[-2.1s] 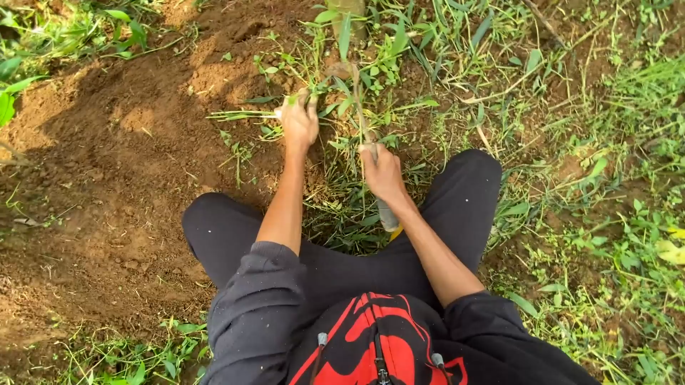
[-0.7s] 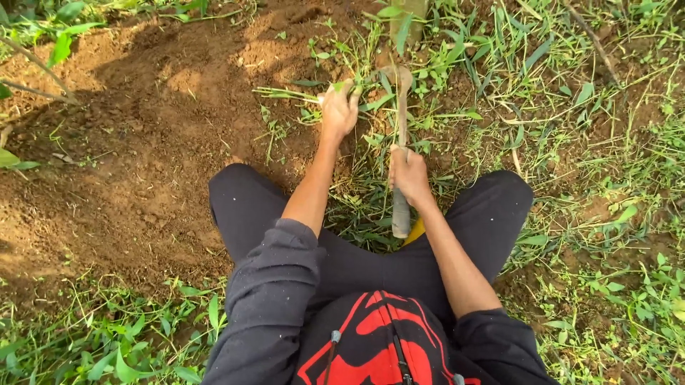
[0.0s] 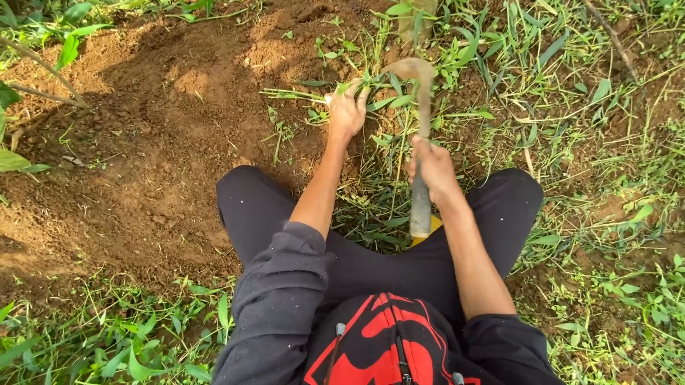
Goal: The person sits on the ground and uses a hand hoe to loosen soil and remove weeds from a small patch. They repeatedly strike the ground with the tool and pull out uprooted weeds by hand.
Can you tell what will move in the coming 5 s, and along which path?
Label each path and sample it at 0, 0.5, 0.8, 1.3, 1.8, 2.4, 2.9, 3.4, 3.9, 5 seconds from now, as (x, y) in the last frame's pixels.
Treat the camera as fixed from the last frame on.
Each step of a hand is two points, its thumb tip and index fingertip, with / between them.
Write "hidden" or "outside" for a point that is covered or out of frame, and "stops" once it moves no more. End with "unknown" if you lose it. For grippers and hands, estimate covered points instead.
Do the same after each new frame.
curved hand hoe with grey handle: (424, 130) (475, 106) (416, 126) (401, 138) (477, 123) (413, 148) (405, 149) (408, 148) (469, 130) (425, 144)
bunch of long-stemmed green weeds: (334, 96) (333, 96) (334, 96) (333, 96) (334, 96) (332, 98) (334, 97) (333, 97) (348, 70) (345, 108)
left hand: (366, 88)/(362, 85) (365, 90)/(363, 85) (366, 89)/(363, 86) (365, 90)/(359, 87) (365, 90)/(360, 86) (367, 89)/(358, 79) (369, 89)/(360, 79) (368, 92)/(364, 87) (395, 89)/(407, 58) (352, 108)/(358, 110)
right hand: (417, 139)/(411, 158) (464, 112)/(452, 130) (406, 140)/(406, 154) (392, 157)/(392, 164) (463, 138)/(433, 145) (411, 159)/(411, 173) (395, 164)/(394, 179) (401, 156)/(396, 171) (451, 143)/(442, 159) (414, 156)/(407, 167)

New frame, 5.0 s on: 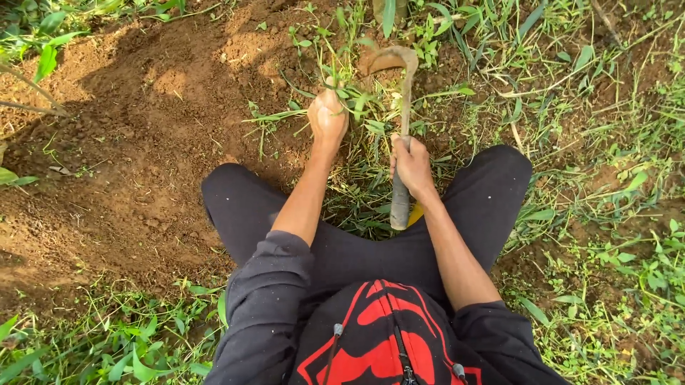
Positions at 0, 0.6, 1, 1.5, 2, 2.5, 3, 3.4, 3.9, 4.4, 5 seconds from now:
curved hand hoe with grey handle: (406, 127) (393, 133) (428, 108) (393, 133) (412, 105) (395, 119) (394, 117) (407, 119) (396, 132) (462, 99) (385, 138)
bunch of long-stemmed green weeds: (326, 98) (323, 102) (324, 104) (322, 102) (324, 104) (323, 104) (324, 105) (324, 104) (324, 104) (324, 104) (326, 114)
right hand: (396, 140)/(390, 152) (385, 146)/(377, 156) (416, 123)/(403, 140) (383, 144)/(378, 157) (401, 122)/(392, 138) (383, 133)/(380, 140) (390, 127)/(388, 140) (395, 127)/(394, 142) (389, 145)/(386, 156) (440, 110)/(420, 126) (379, 155)/(384, 164)

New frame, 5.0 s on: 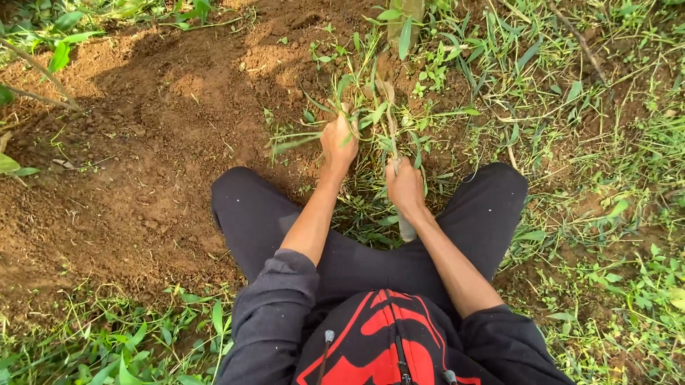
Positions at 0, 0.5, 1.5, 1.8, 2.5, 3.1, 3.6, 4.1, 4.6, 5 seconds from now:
curved hand hoe with grey handle: (395, 150) (398, 147) (401, 155) (408, 141) (410, 111) (450, 119) (401, 137) (442, 121) (429, 130) (435, 131)
bunch of long-stemmed green weeds: (338, 124) (327, 122) (330, 114) (329, 114) (336, 116) (339, 116) (338, 117) (331, 90) (329, 89) (322, 78)
left hand: (353, 118)/(349, 108) (344, 119)/(343, 128) (352, 103)/(346, 99) (371, 103)/(350, 119) (352, 113)/(355, 112) (355, 104)/(360, 104) (351, 111)/(354, 113) (369, 65)/(385, 54) (382, 72)/(361, 53) (342, 73)/(373, 71)
right hand: (389, 164)/(393, 174) (393, 157)/(396, 166) (390, 162)/(388, 180) (398, 146)/(406, 169) (406, 119)/(401, 130) (430, 136)/(417, 146) (396, 145)/(396, 162) (429, 132)/(421, 151) (419, 139)/(413, 149) (424, 138)/(421, 154)

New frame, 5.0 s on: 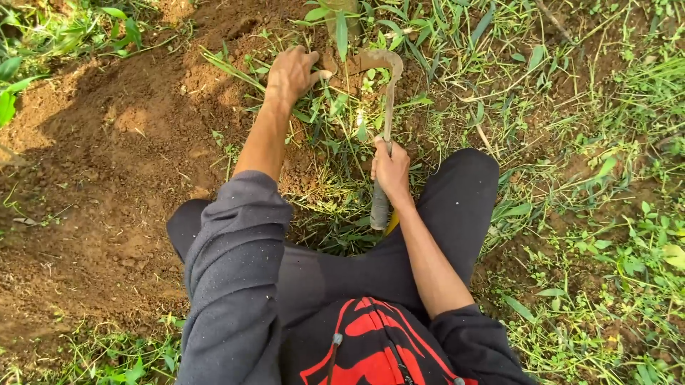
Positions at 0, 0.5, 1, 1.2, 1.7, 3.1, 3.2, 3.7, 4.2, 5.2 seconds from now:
curved hand hoe with grey handle: (387, 130) (378, 95) (345, 128) (354, 129) (349, 128) (365, 111) (365, 104) (361, 115) (387, 102) (377, 97)
bunch of long-stemmed green weeds: (268, 89) (258, 102) (264, 122) (263, 122) (264, 123) (271, 116) (272, 116) (269, 115) (279, 97) (270, 116)
left hand: (287, 80)/(321, 70) (288, 96)/(283, 98) (292, 119)/(285, 120) (292, 119)/(283, 120) (290, 120)/(284, 123) (307, 110)/(305, 96) (307, 110)/(305, 96) (310, 110)/(307, 100) (326, 66)/(312, 44) (306, 87)/(306, 90)
right hand: (378, 139)/(376, 156) (369, 112)/(359, 123) (336, 137)/(333, 157) (349, 141)/(349, 160) (341, 140)/(335, 149) (370, 127)/(371, 126) (369, 123)/(368, 126) (364, 136)/(366, 134) (378, 120)/(377, 136) (367, 112)/(363, 125)

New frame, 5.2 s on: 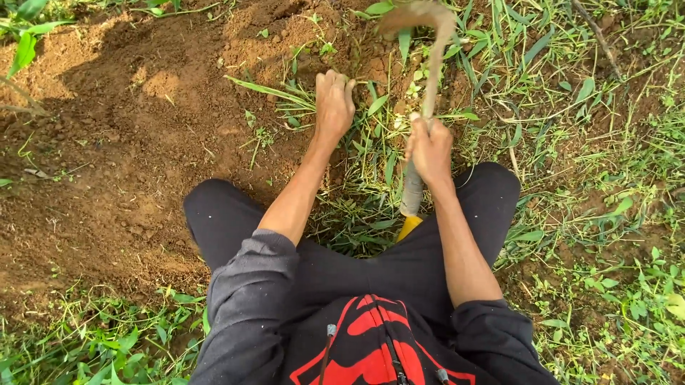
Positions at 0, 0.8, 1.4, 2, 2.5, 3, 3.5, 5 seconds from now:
curved hand hoe with grey handle: (429, 105) (390, 135) (396, 132) (396, 154) (388, 157) (394, 155) (429, 116) (405, 138)
bunch of long-stemmed green weeds: (310, 104) (313, 95) (306, 113) (306, 110) (310, 110) (307, 112) (305, 114) (307, 118)
left hand: (352, 80)/(351, 83) (343, 110)/(339, 107) (342, 108)/(337, 108) (344, 104)/(340, 108) (340, 99)/(337, 98) (338, 101)/(336, 99) (340, 106)/(337, 102) (342, 92)/(334, 89)
right hand: (416, 118)/(409, 131) (385, 143)/(378, 158) (385, 138)/(381, 152) (393, 164)/(383, 181) (385, 168)/(378, 182) (390, 163)/(383, 179) (415, 129)/(402, 144) (400, 149)/(393, 163)

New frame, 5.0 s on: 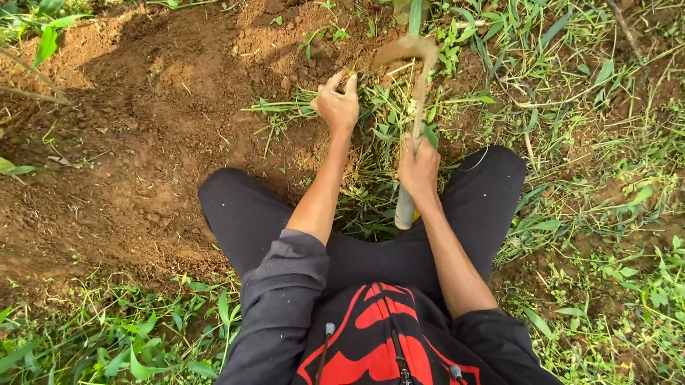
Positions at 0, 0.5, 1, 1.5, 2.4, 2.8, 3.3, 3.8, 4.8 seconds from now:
curved hand hoe with grey handle: (417, 124) (433, 131) (404, 141) (392, 140) (412, 142) (443, 132) (397, 161) (397, 152) (429, 149)
bunch of long-stemmed green weeds: (317, 107) (315, 108) (314, 108) (309, 111) (313, 119) (323, 118) (324, 113) (325, 120) (317, 142)
left hand: (352, 80)/(344, 77) (345, 82)/(343, 83) (346, 88)/(345, 91) (341, 92)/(341, 97) (368, 115)/(348, 93) (362, 101)/(356, 99) (358, 92)/(348, 78) (357, 94)/(360, 105) (354, 133)/(344, 129)
right hand: (413, 136)/(405, 150) (418, 144)/(409, 156) (396, 156)/(391, 162) (386, 148)/(388, 169) (398, 150)/(402, 166) (425, 153)/(409, 164) (385, 173)/(384, 193) (386, 160)/(384, 180) (415, 154)/(408, 165)

